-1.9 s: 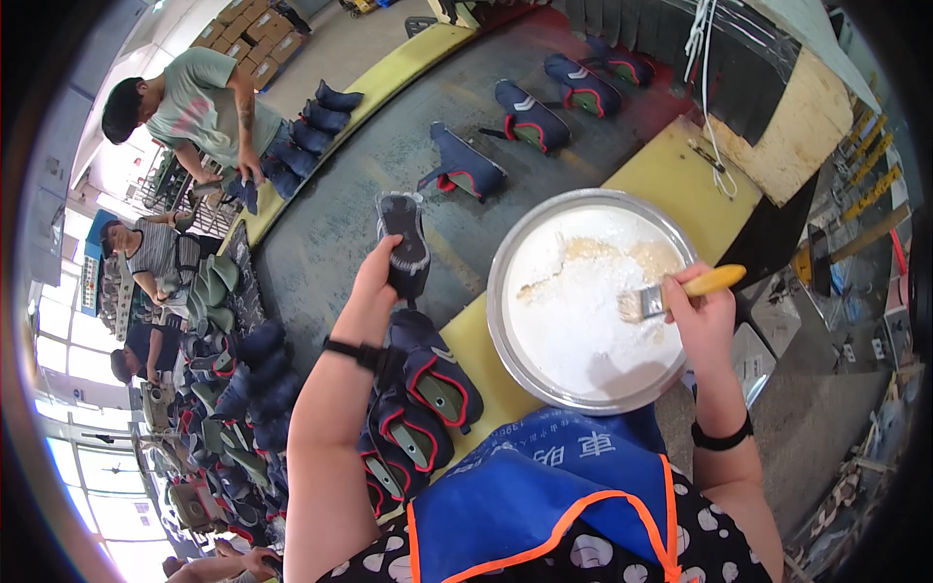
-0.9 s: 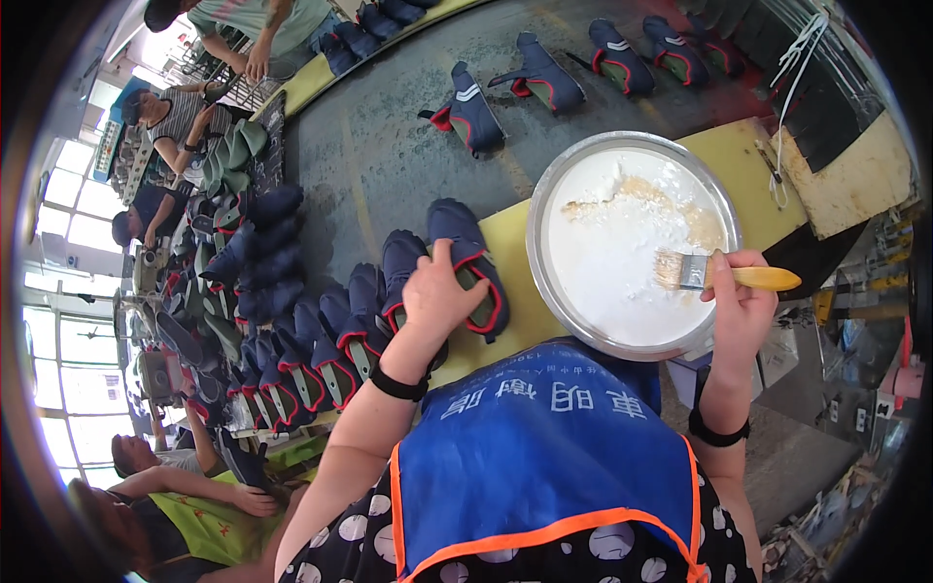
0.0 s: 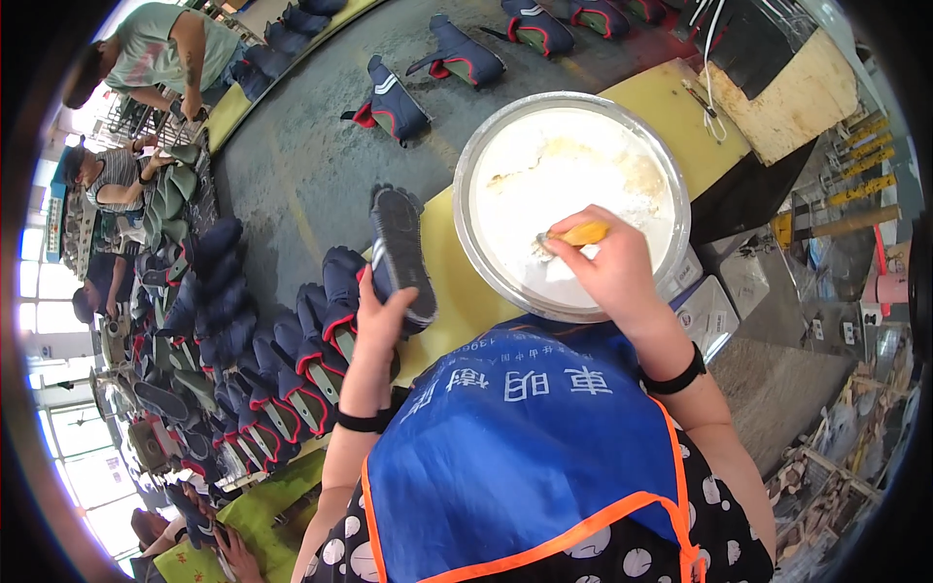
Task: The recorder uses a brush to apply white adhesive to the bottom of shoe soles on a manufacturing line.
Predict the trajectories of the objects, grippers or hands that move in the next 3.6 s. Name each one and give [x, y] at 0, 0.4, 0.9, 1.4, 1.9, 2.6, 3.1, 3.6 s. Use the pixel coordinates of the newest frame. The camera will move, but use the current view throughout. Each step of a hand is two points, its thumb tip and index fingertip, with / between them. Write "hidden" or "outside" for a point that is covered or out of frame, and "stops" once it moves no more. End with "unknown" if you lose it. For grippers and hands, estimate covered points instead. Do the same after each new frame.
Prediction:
yellow-handled glue brush: [569, 238] [607, 214] [566, 307] [597, 256] [613, 213] [614, 220] [593, 223] [597, 198]
navy shoe with red trim and white stripes: [399, 257] [347, 283] [472, 315] [483, 331] [479, 305] [482, 288] [482, 317] [463, 305]
left hand: [407, 281]/[375, 265] [319, 345]/[362, 289] [425, 377]/[436, 284] [411, 383]/[444, 298] [418, 378]/[429, 280] [439, 366]/[424, 267] [401, 373]/[437, 287] [395, 369]/[415, 273]
right hand: [552, 244]/[559, 234] [592, 216]/[599, 205] [555, 312]/[548, 301] [565, 264]/[569, 251] [593, 200]/[611, 217] [594, 206]/[613, 221] [568, 231]/[566, 208] [576, 197]/[587, 196]

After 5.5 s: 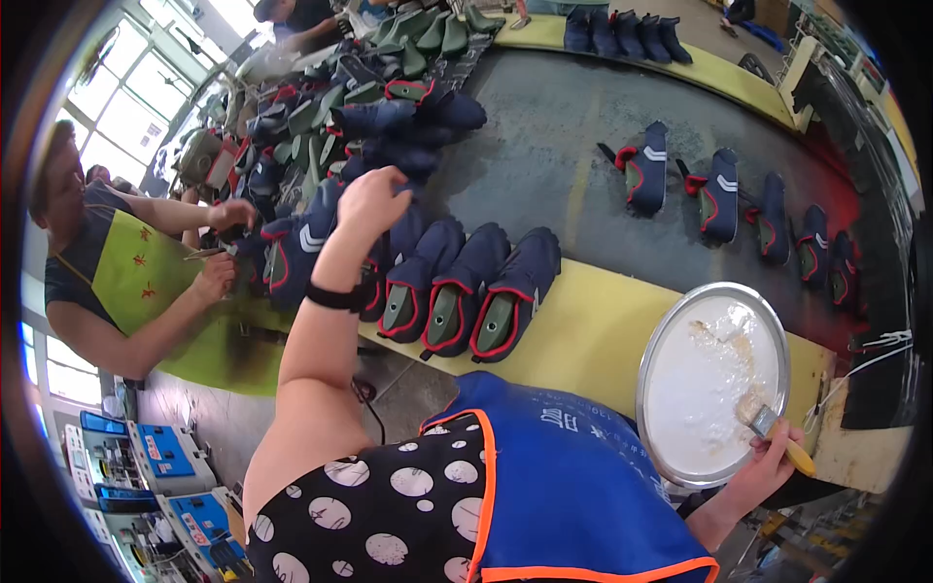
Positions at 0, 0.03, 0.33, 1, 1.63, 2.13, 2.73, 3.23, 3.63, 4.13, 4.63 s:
yellow-handled glue brush: [774, 433] [774, 434] [766, 412] [768, 403] [759, 418] [757, 415] [720, 410] [712, 400] [705, 446] [715, 442] [734, 421]
navy shoe with red trim and green last: [418, 277] [418, 277] [420, 270] [453, 254] stops
navy shoe with gray stitched sole: [376, 117] [376, 117] [376, 117] [376, 117] [375, 121] [440, 263] [503, 307] [568, 326] [597, 374] [597, 392] [601, 380]
left hand: [411, 199]/[403, 186] [398, 207]/[389, 196] [427, 298]/[385, 260] [367, 169]/[365, 158] [357, 111]/[349, 106] [401, 206]/[401, 193] [451, 335]/[490, 274] [518, 365]/[557, 303] [578, 385]/[605, 336] [583, 392]/[609, 375] [564, 393]/[608, 341]
right hand: [784, 425]/[778, 428] [785, 425]/[779, 428] [778, 402]/[773, 402] [781, 394]/[775, 396] [767, 405]/[765, 412] [765, 402]/[761, 408] [718, 392]/[722, 395] [699, 393]/[705, 394] [700, 442]/[715, 434] [697, 433]/[718, 424] [728, 403]/[731, 413]

